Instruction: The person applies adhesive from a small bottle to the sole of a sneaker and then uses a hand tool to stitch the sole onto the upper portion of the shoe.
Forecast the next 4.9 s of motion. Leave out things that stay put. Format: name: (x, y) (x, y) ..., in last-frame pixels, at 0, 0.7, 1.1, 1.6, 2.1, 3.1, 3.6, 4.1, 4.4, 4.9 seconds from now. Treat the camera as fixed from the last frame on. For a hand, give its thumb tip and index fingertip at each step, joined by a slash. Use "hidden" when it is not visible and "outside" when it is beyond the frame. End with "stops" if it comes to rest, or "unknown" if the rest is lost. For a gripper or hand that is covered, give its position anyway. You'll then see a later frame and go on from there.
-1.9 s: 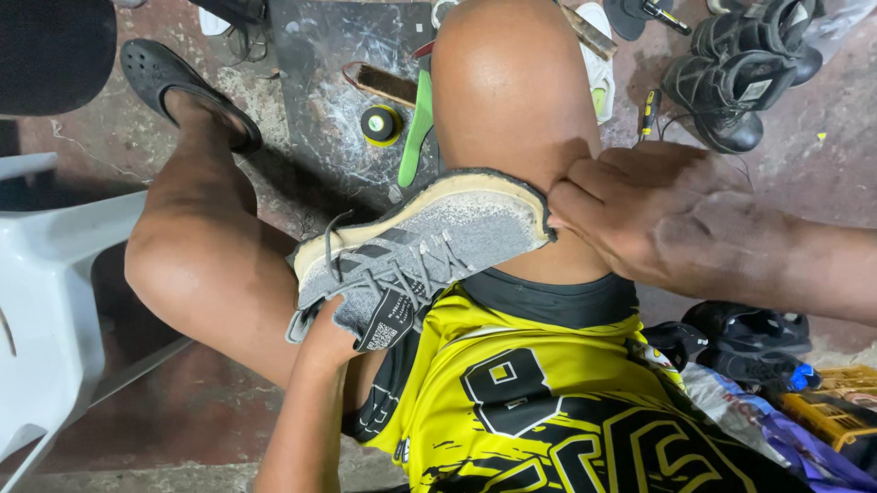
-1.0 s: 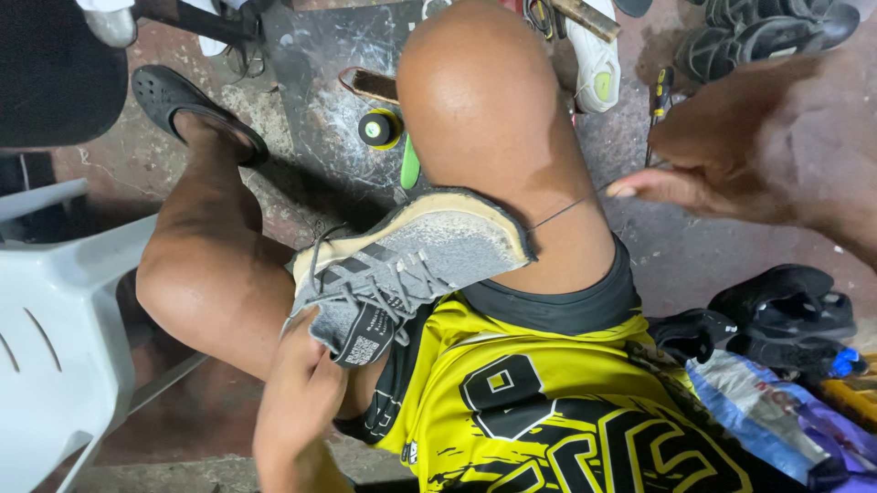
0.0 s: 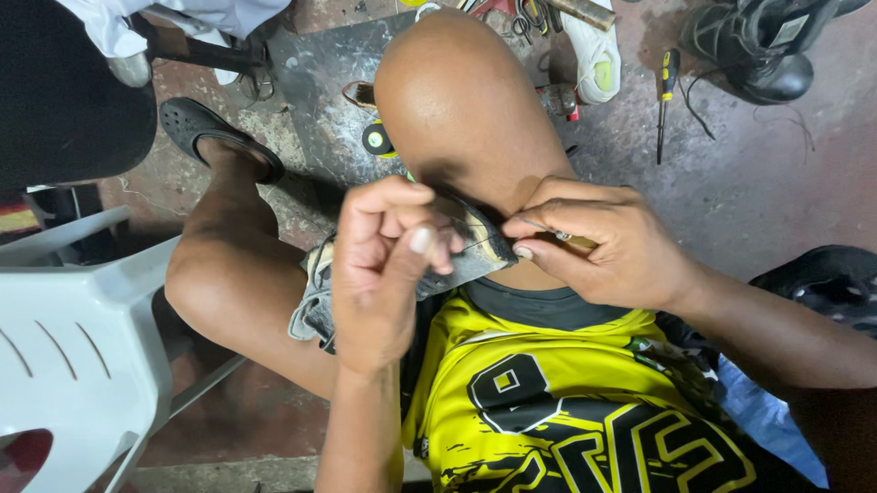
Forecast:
gray knit sneaker: (436, 263) (436, 263) (436, 263) (436, 263) (436, 263) (436, 263) (417, 264) (405, 272) (428, 247) (401, 271)
brass-handled stitching awl: (573, 241) (542, 256) (531, 257) (569, 213) (665, 198) (544, 255) (570, 222) (568, 219) (581, 185) (580, 189)
black stitching thread: (480, 242) (406, 262) (425, 259) (454, 237) (538, 275) (497, 135) (531, 147) (549, 207) (540, 185) (523, 188)
left hand: (431, 232)/(420, 205) (317, 270)/(320, 235) (356, 262)/(359, 230) (394, 250)/(403, 221) (548, 276)/(499, 163) (544, 267)/(455, 149) (368, 333)/(377, 322) (360, 314)/(365, 308) (275, 339)/(294, 337) (345, 320)/(335, 307)
right hand: (524, 251)/(511, 231) (488, 268)/(483, 248) (498, 251)/(497, 241) (544, 235)/(532, 232) (603, 239)/(600, 217) (583, 238)/(555, 192) (513, 278)/(496, 192) (514, 252)/(503, 186) (533, 221)/(534, 165) (525, 212)/(530, 143)

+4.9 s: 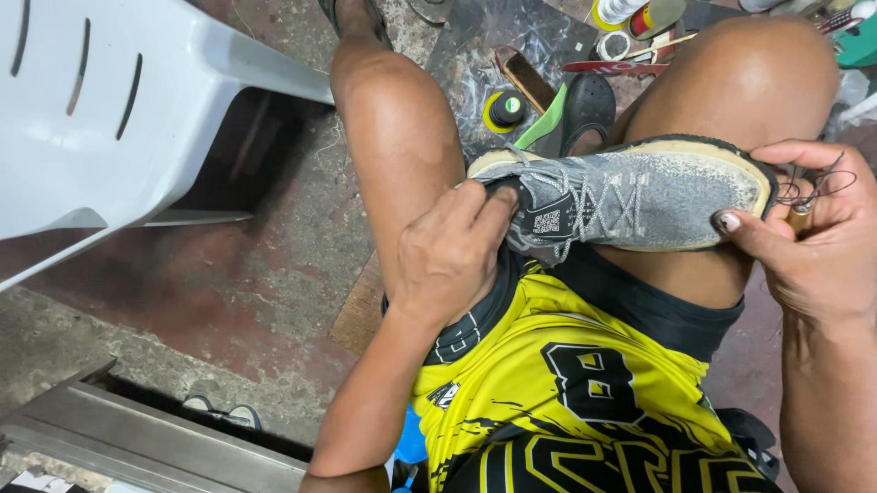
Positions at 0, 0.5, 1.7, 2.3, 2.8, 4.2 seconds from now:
gray knit sneaker: (617, 196) (623, 197) (622, 195) (567, 210) (569, 210) (668, 144)
brass-handled stitching awl: (799, 216) (798, 227) hidden (788, 259) (818, 247) (816, 156)
black stitching thread: (822, 178) (817, 195) (377, 244) (356, 247) (655, 249) (636, 173)
left hand: (503, 215)/(509, 196) (481, 182)/(484, 178) (494, 232)/(488, 223) (477, 230)/(482, 229) (474, 233)/(480, 211) (708, 223)/(714, 163)
right hand: (718, 214)/(772, 160) (713, 224)/(762, 167) (691, 234)/(735, 174) (704, 302)/(742, 184) (768, 237)/(764, 249) (785, 146)/(782, 176)

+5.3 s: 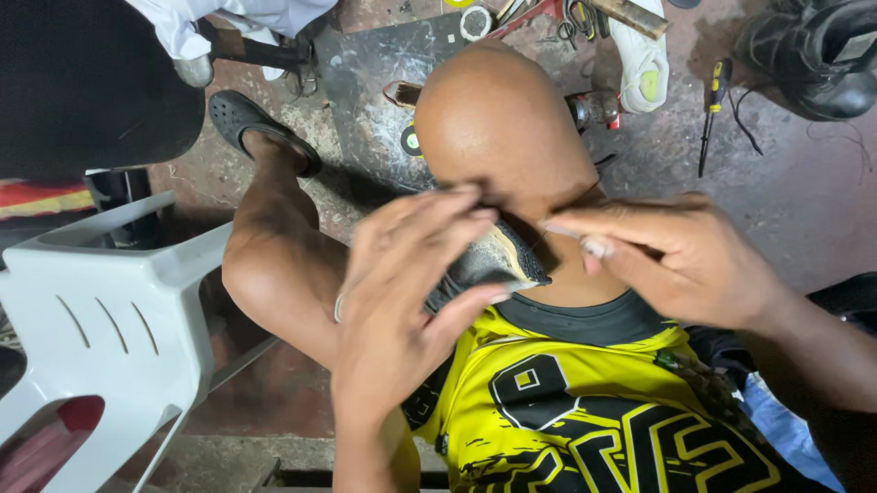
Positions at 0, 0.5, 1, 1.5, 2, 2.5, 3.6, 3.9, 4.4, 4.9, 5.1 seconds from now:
gray knit sneaker: (466, 263) (437, 264) (441, 266) (424, 271) (417, 270) (405, 279) (397, 272) (408, 269) (418, 269) (430, 266) (427, 265)
left hand: (497, 296)/(472, 221) (529, 283)/(515, 229) (523, 284)/(510, 233) (521, 289)/(511, 233) (521, 285)/(506, 232) (519, 277)/(490, 217) (506, 278)/(477, 233) (510, 274)/(482, 231) (514, 274)/(483, 231) stops
right hand: (596, 248)/(557, 223) (592, 270)/(545, 244) (590, 269)/(530, 242) (591, 264)/(532, 248) (592, 260)/(533, 246) (587, 244)/(542, 226) (603, 226)/(550, 229) (602, 227)/(545, 229) (601, 245)/(543, 229) (586, 251)/(529, 239) (590, 251)/(533, 241)

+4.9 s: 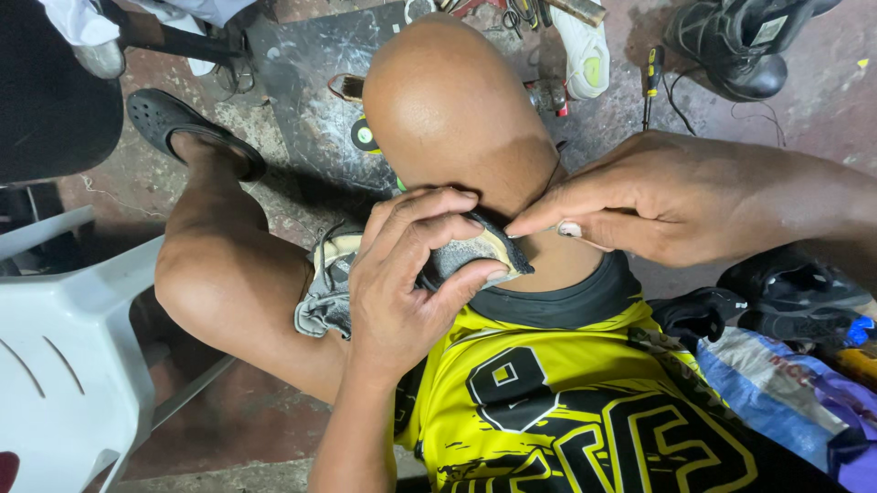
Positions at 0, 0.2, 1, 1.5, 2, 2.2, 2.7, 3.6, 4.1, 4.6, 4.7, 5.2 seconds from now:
gray knit sneaker: (411, 267) (408, 267) (383, 280) (405, 294) (408, 257) (395, 273) (456, 257) (460, 243) (441, 252) (437, 274) (436, 273) (432, 267)
brass-handled stitching awl: hidden hidden hidden (494, 272) (590, 234) stops
black stitching thread: hidden hidden hidden hidden hidden (333, 281) (401, 232) hidden hidden hidden hidden hidden
left hand: (505, 270)/(469, 228) (506, 270)/(469, 224) (497, 264)/(461, 224) (326, 304)/(289, 289) (259, 335)/(239, 328) (267, 336)/(252, 323) (301, 258)/(309, 220) (404, 314)/(386, 290) (391, 324)/(389, 313) (375, 374)/(375, 366) (347, 392)/(355, 392) (405, 338)/(394, 333)
right hand: (571, 239)/(510, 230) (575, 238)/(515, 232) (561, 236)/(527, 224) (521, 244)/(498, 236) (394, 327)/(349, 322) (393, 344)/(397, 325) (471, 319)/(482, 311) (455, 306)/(468, 290) (412, 355)/(417, 340) (406, 376)/(413, 362) (407, 373)/(411, 359) (395, 381)/(391, 372)

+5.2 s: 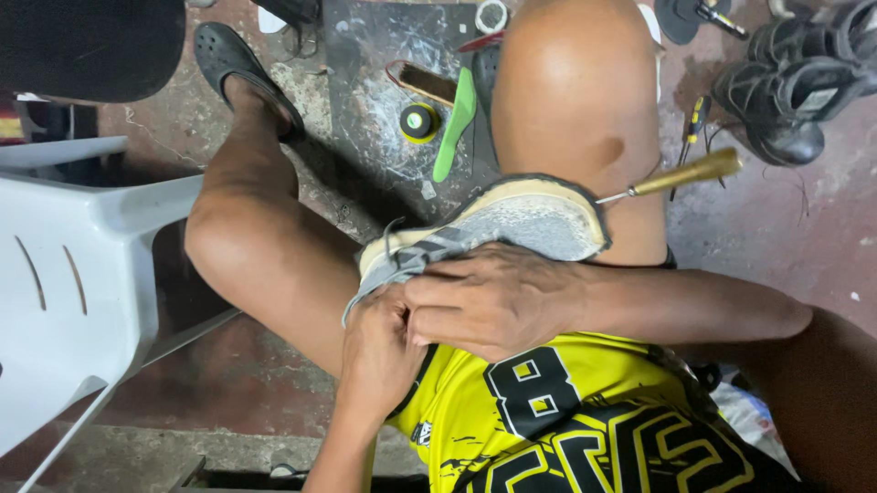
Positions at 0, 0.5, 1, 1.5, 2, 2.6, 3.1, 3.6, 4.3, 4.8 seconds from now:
gray knit sneaker: (480, 240) (473, 256) (450, 258) (436, 256) (431, 257) (424, 247) (435, 247) (437, 247) (433, 249) (424, 257)
brass-handled stitching awl: (685, 174) (685, 174) (665, 219) (567, 214) hidden hidden (553, 203) (589, 196) hidden hidden
black stitching thread: hidden (624, 190) (624, 190) hidden hidden hidden hidden hidden hidden (576, 213)
left hand: (432, 309)/(421, 302) (439, 282)/(446, 269) (402, 293)/(413, 279) (402, 279)/(414, 267) (402, 277)/(417, 265) (401, 264)/(417, 253) (401, 267)/(416, 256) (398, 268)/(415, 258) (393, 265)/(411, 254) (387, 274)/(407, 264)
right hand: (429, 339)/(427, 329) (423, 365)/(421, 349) (647, 249)/(632, 211) (652, 250)/(608, 202) (614, 243)/(565, 209) (583, 236)/(555, 215) (595, 221)/(577, 200) (593, 221)/(639, 189) (586, 225)/(615, 210) (605, 214)/(651, 188)

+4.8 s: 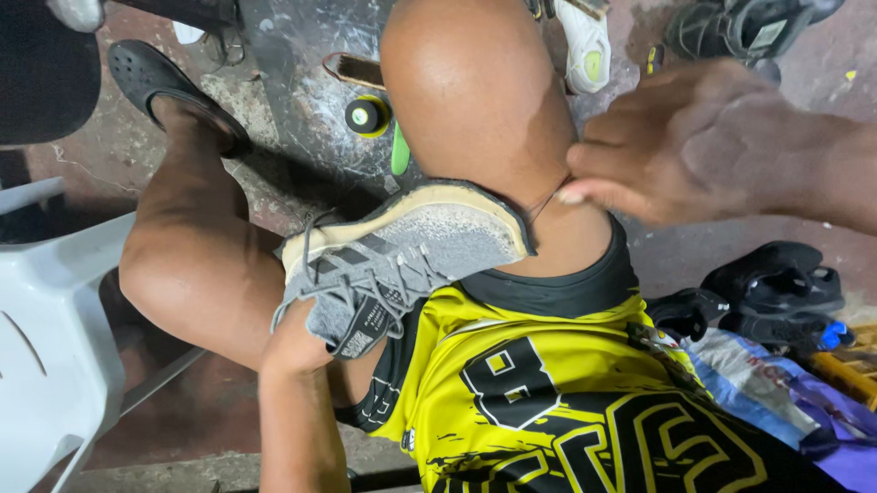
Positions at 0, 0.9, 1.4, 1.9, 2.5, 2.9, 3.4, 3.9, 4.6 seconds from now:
gray knit sneaker: (400, 263) (384, 261) (387, 262) (387, 262) (387, 262) (387, 262) (415, 258) (411, 254) (418, 256)
brass-handled stitching awl: hidden hidden (681, 194) (728, 42) (620, 243) (618, 238) (615, 231) (591, 223) (588, 209)
black stitching thread: (545, 203) (554, 211) (556, 250) (561, 249) (560, 189) (559, 191) (577, 205) (572, 192) (307, 338)
left hand: (363, 289)/(382, 275) (521, 201)/(520, 200) (553, 267)/(565, 154) (573, 280)/(560, 112) (566, 268)/(521, 107) (583, 260)/(544, 96) (297, 341)/(312, 319) (369, 299)/(370, 285) (214, 370)/(226, 405)
right hand: (574, 201)/(620, 168) (565, 281)/(569, 215) (598, 221)/(600, 224) (651, 86)/(655, 75) (601, 231)/(586, 219) (582, 246)/(571, 217) (561, 276)/(558, 188) (525, 247)/(533, 175) (537, 240)/(547, 174)

